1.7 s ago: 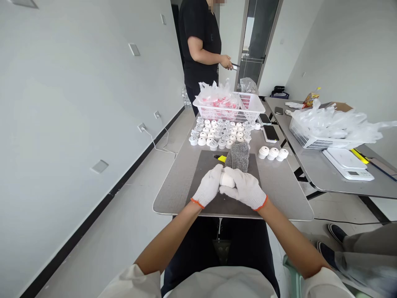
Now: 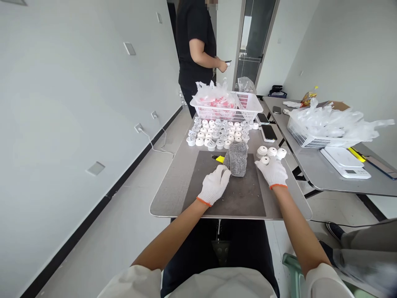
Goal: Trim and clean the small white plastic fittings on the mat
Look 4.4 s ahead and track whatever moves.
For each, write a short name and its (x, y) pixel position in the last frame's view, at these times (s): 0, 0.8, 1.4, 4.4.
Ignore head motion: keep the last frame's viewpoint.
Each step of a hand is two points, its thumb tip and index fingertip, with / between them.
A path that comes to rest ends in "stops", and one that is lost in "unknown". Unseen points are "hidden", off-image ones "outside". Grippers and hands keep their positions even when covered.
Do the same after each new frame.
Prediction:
white cylindrical plastic fitting: (265, 161) (264, 156) (263, 150) (260, 150)
left hand: (227, 172)/(227, 171) (267, 165)/(263, 142) (270, 156)/(263, 141) (240, 160)/(235, 159)
right hand: (257, 161)/(269, 161) (267, 163)/(280, 146) (264, 160)/(271, 145) unknown

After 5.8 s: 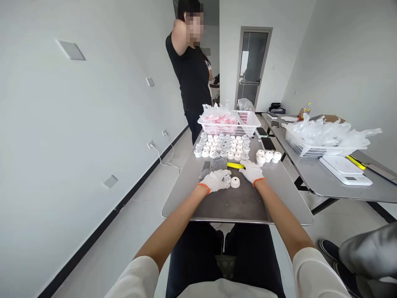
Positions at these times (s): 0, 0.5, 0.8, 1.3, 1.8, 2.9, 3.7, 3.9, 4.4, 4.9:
white cylindrical plastic fitting: (227, 179) (228, 167) (228, 169) (232, 167) (234, 166) (236, 166) (236, 166) (235, 167) (234, 170) (232, 171)
white cylindrical plastic fitting: (235, 182) (238, 171) (237, 170) (236, 170) stops
left hand: (229, 187)/(232, 175) (232, 174)/(230, 164) (231, 171)/(229, 169) (230, 168)/(228, 169) (226, 166)/(230, 166) (226, 164)/(228, 170) (231, 167)/(228, 165) (229, 166)/(227, 163) stops
right hand: (240, 171)/(240, 164) (234, 173)/(235, 168) (230, 177)/(231, 165) (231, 173)/(233, 162) (237, 167)/(233, 161) (239, 162)/(234, 170) (240, 163)/(235, 171) (239, 164)/(234, 171) (233, 171)/(231, 166) (232, 172)/(230, 167)

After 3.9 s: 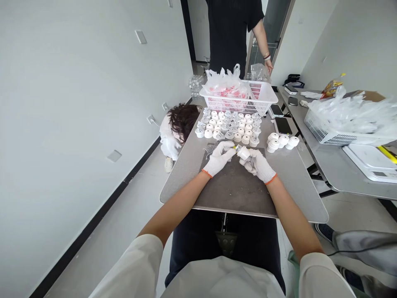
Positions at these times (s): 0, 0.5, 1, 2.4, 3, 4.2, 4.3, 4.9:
left hand: (236, 151)/(234, 147) (234, 152)/(234, 149) (233, 151)/(233, 150) (235, 149)/(235, 152) (234, 151)/(233, 148) (232, 150)/(231, 153) stops
right hand: (248, 149)/(240, 157) (240, 156)/(237, 150) (239, 157)/(236, 151) (242, 157)/(242, 144) (241, 152)/(240, 147) (239, 159)/(240, 147) stops

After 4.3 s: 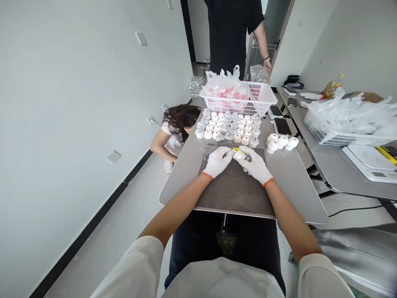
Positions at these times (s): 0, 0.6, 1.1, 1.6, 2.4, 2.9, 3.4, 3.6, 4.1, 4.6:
right hand: (239, 160)/(240, 148) (240, 161)/(241, 148) (238, 163)/(238, 149) (238, 164)/(237, 149) (243, 157)/(235, 155) (240, 160)/(237, 152) (245, 154)/(240, 158) (240, 159)/(236, 156) (240, 160)/(236, 152) (240, 159)/(237, 150)

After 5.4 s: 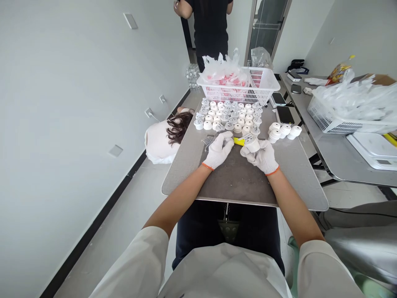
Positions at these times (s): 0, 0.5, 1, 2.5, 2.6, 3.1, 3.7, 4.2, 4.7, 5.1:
white cylindrical plastic fitting: (252, 143) (252, 140) (244, 146) (235, 143) (233, 144) (234, 144) (235, 145) stops
right hand: (258, 142)/(249, 144) (258, 134)/(249, 139) (241, 147)/(243, 145) (235, 153)/(241, 141) (234, 155)/(240, 139) (235, 154)/(239, 138) (236, 153)/(239, 139) (238, 151)/(242, 137) (237, 151)/(242, 137) (236, 154)/(238, 141)

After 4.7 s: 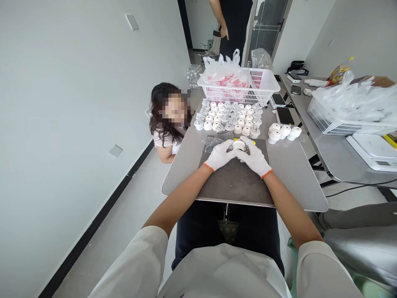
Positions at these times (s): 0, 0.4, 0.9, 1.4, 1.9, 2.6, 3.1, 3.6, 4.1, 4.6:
white cylindrical plastic fitting: (239, 146) (238, 147) (236, 149) (236, 148) (236, 149) (234, 148) (239, 153) (234, 149) (240, 151) (239, 154)
left hand: (238, 150)/(237, 144) (233, 144)/(233, 152) (239, 149)/(239, 143) (239, 149)/(239, 140) (237, 151)/(238, 144) (233, 146)/(236, 144) (239, 154)/(242, 146) (234, 147)/(237, 146) (240, 153)/(242, 145) (239, 154)/(241, 152)
right hand: (237, 152)/(242, 138) (236, 154)/(238, 142) (240, 149)/(241, 139) (240, 149)/(242, 138) (239, 151)/(241, 139) (243, 147)/(239, 141) (246, 144)/(246, 153) (241, 147)/(242, 139) (245, 143)/(242, 145) (243, 146)/(242, 149)

